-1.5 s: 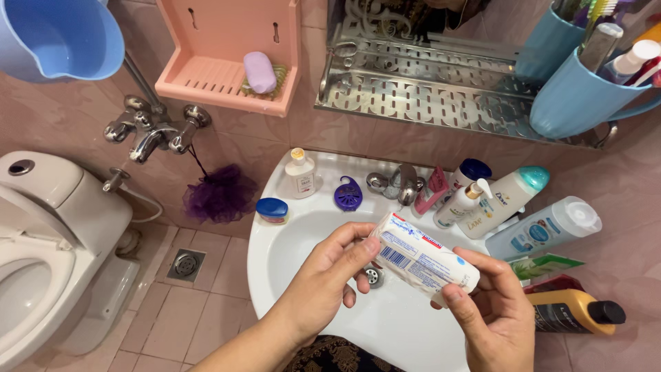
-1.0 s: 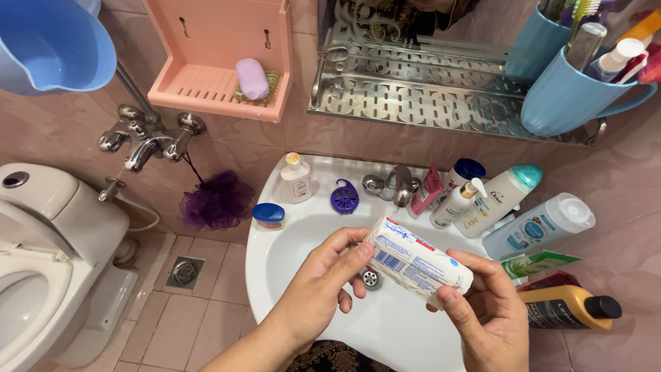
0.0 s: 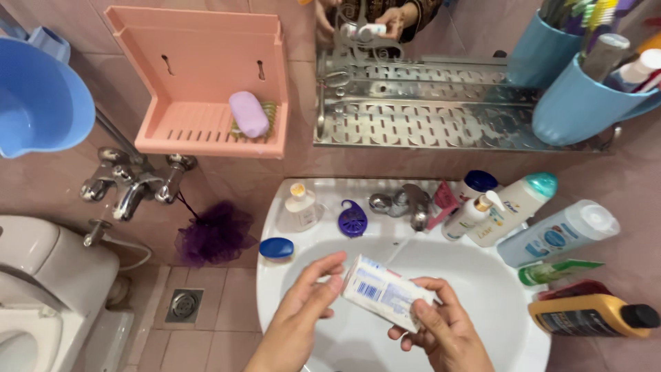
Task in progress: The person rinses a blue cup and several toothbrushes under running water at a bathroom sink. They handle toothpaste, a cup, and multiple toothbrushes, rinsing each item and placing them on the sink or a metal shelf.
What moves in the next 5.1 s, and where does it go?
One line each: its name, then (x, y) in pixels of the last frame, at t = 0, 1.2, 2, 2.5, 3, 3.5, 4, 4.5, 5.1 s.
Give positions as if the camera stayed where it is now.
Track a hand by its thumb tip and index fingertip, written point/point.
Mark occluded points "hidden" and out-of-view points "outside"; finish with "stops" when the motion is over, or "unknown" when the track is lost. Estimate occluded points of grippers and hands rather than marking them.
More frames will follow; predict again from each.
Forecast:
wrapped white soap bar: (387, 293) (357, 212) stops
light blue cup with handle: (581, 105) (581, 105) (581, 105) (581, 105) (566, 105) (463, 220) (407, 292) (410, 303) (372, 311)
bunch of toothbrushes and toothpaste: (622, 50) (622, 50) (622, 50) (622, 50) (608, 49) (497, 176) (397, 289) (401, 304) (368, 308)
black-bristled brush with pale blue handle: (603, 58) (603, 58) (603, 58) (603, 58) (573, 58) (463, 187) (369, 298) (372, 312) (343, 309)
yellow toothbrush with orange cap: (660, 39) (660, 39) (660, 39) (660, 39) (620, 25) (528, 175) (394, 327) (403, 344) (348, 319)
left hand: (333, 281)/(343, 255) (234, 247)/(257, 238) unknown
right hand: (421, 301)/(411, 282) (335, 259)/(353, 232) (466, 255)/(467, 259) (646, 118)/outside (629, 99)/(609, 125) (546, 230)/(524, 243) (460, 322)/(464, 333) (461, 329)/(466, 340) (415, 334)/(411, 348)

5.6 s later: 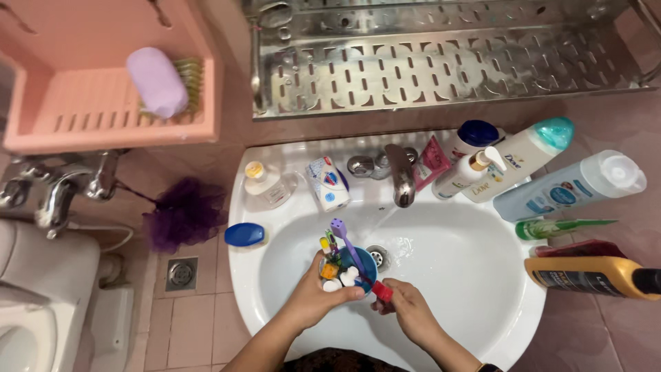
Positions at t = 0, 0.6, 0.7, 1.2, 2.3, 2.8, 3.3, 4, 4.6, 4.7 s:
light blue cup with handle: (355, 271) (365, 270) (365, 273) (376, 267) (380, 256) stops
bunch of toothbrushes and toothpaste: (345, 265) (357, 264) (356, 267) (369, 265) (381, 253) (383, 250) (384, 250) (386, 244) stops
black-bristled brush with pale blue handle: hidden hidden hidden hidden (370, 239) (375, 239) (369, 240) (341, 250) (309, 281) (297, 284)
yellow toothbrush with orange cap: (330, 271) (340, 267) (341, 270) (353, 268) (405, 267) (406, 260) (407, 264) (412, 255) stops
left hand: (361, 291)/(344, 251) (356, 269)/(351, 257) (355, 271)/(350, 258) (365, 271)/(354, 251) (371, 227)/(368, 220) (382, 228)/(372, 225) (372, 239)/(364, 238) (323, 248)/(320, 249) (283, 276)/(286, 277) (268, 278)/(272, 278)
right hand: (388, 284)/(377, 301) (395, 279)/(396, 296) (395, 279)/(396, 297) (403, 276)/(393, 286) (403, 276)/(397, 286) (407, 273)/(404, 277) (405, 274)/(407, 268) (441, 252)/(438, 248) (333, 296)/(328, 277) (324, 300)/(320, 291)

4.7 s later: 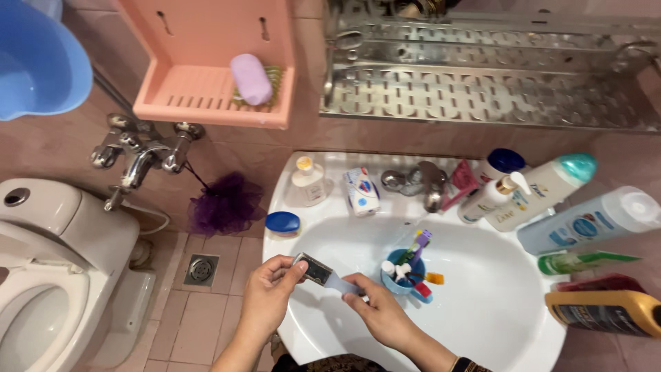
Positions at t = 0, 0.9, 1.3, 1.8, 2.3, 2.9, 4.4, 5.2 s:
black-bristled brush with pale blue handle: (327, 276) (295, 233) (296, 216) (290, 215) stops
small petroleum jelly jar with blue lid: (283, 223) (283, 223) (283, 223) (283, 223) (283, 223) (408, 253) (519, 315) (341, 209)
left hand: (303, 264)/(306, 267) (253, 225)/(267, 223) (254, 223)/(269, 222) (242, 226)/(258, 222) (261, 231)/(277, 228) (271, 238)/(286, 236) (385, 267)/(387, 264) (281, 252)/(293, 249)
right hand: (348, 297)/(344, 290) (306, 257)/(303, 263) (295, 238)/(304, 240) (325, 247)/(331, 239) (423, 238)/(411, 238) (403, 269)/(410, 270) (501, 328)/(522, 306) (333, 222)/(350, 214)

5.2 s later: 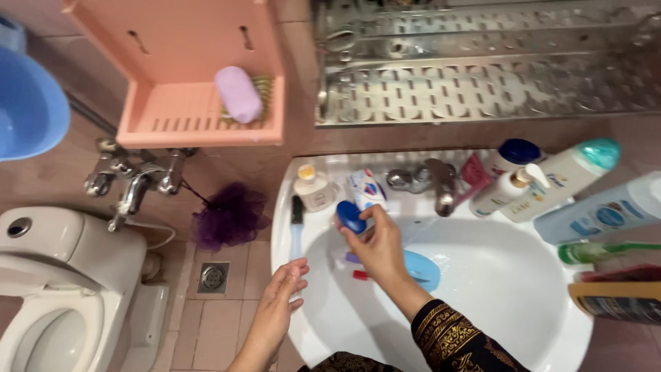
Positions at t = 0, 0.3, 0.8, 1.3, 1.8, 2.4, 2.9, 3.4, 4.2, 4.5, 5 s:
light blue cup with handle: (419, 272) (419, 272) (419, 272) (410, 276) (390, 275) (435, 282) (437, 279) (476, 296) (435, 287) (426, 238) (415, 238)
bunch of toothbrushes and toothpaste: (356, 263) (356, 263) (356, 263) (356, 263) (368, 263) (400, 273) (398, 251) (344, 251) (320, 265) (322, 267) (330, 268)
small petroleum jelly jar with blue lid: (350, 218) (338, 203) (342, 198) stops
yellow toothbrush with orange cap: (366, 253) (366, 253) (366, 253) (366, 253) (366, 246) (392, 242) (401, 226) (345, 232) (323, 245) (327, 251) (336, 253)
left hand: (292, 269)/(305, 262) (275, 256)/(292, 252) (306, 237)/(321, 235) (315, 254)/(326, 251) (327, 275)/(320, 269) (435, 293)/(415, 247) (427, 245)/(429, 238) (341, 223)/(346, 221) (315, 237)/(319, 235) (322, 242)/(322, 240) (329, 243)/(330, 239)
right hand: (344, 232)/(360, 222) (337, 224)/(349, 215) (400, 269)/(406, 264) (401, 288)/(410, 278) (412, 278)/(416, 290) (479, 305)/(477, 311) (480, 309)/(472, 310) (471, 313)/(473, 302) (470, 291)/(466, 294) (460, 265)/(458, 270) (456, 260)/(453, 264)

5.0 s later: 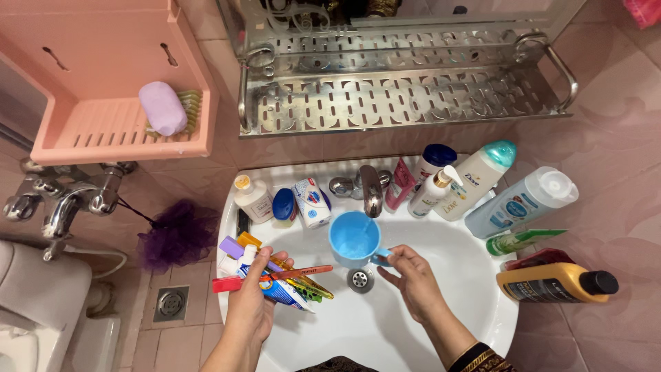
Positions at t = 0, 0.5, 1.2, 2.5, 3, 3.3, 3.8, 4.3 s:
light blue cup with handle: (355, 240) (368, 236) (373, 245) (356, 261) (380, 273) (429, 285) (407, 281) (365, 284)
bunch of toothbrushes and toothpaste: (273, 277) (272, 278) (276, 281) (274, 282) (287, 290) (283, 292) (259, 293) (204, 278)
yellow toothbrush with orange cap: (281, 262) (280, 266) (289, 269) (291, 270) (299, 277) (294, 281) (266, 283) (199, 266)
left hand: (266, 251)/(269, 248) (266, 253)/(270, 250) (269, 255)/(273, 251) (271, 257)/(276, 251) (285, 263)/(287, 259) (282, 264)/(286, 262) (253, 268)/(258, 265) (191, 255)/(199, 251)
right hand: (392, 257)/(390, 261) (404, 257)/(401, 261) (410, 260)/(408, 265) (399, 257)/(397, 263) (406, 264)/(407, 272) (398, 299)/(408, 293) (390, 309)/(398, 299) (357, 303)/(360, 300)

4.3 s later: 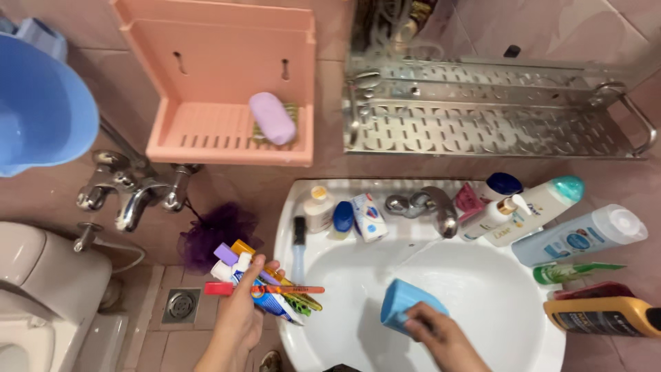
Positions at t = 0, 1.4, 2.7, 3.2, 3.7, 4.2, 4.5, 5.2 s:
light blue cup with handle: (410, 308) (311, 225) (307, 230) stops
bunch of toothbrushes and toothpaste: (263, 286) (181, 278) (328, 320) (363, 331) (367, 330) (361, 327) (371, 324) (355, 319)
yellow toothbrush with orange cap: (275, 274) (197, 267) (345, 311) (377, 317) (381, 316) (376, 310) (383, 303) (385, 287)
left hand: (259, 262)/(261, 259) (178, 250)/(192, 247) (334, 296)/(338, 290) (367, 300)/(366, 293) (370, 300)/(367, 293) (363, 298)/(361, 289) (372, 296)/(370, 284) (356, 290)/(353, 290)
right hand: (408, 327)/(409, 324) (299, 274)/(293, 270) (412, 250)/(405, 260) (421, 262)/(414, 262) (416, 251)/(409, 251) (427, 254)/(418, 254) (407, 309)/(401, 306) (402, 304)/(395, 303)

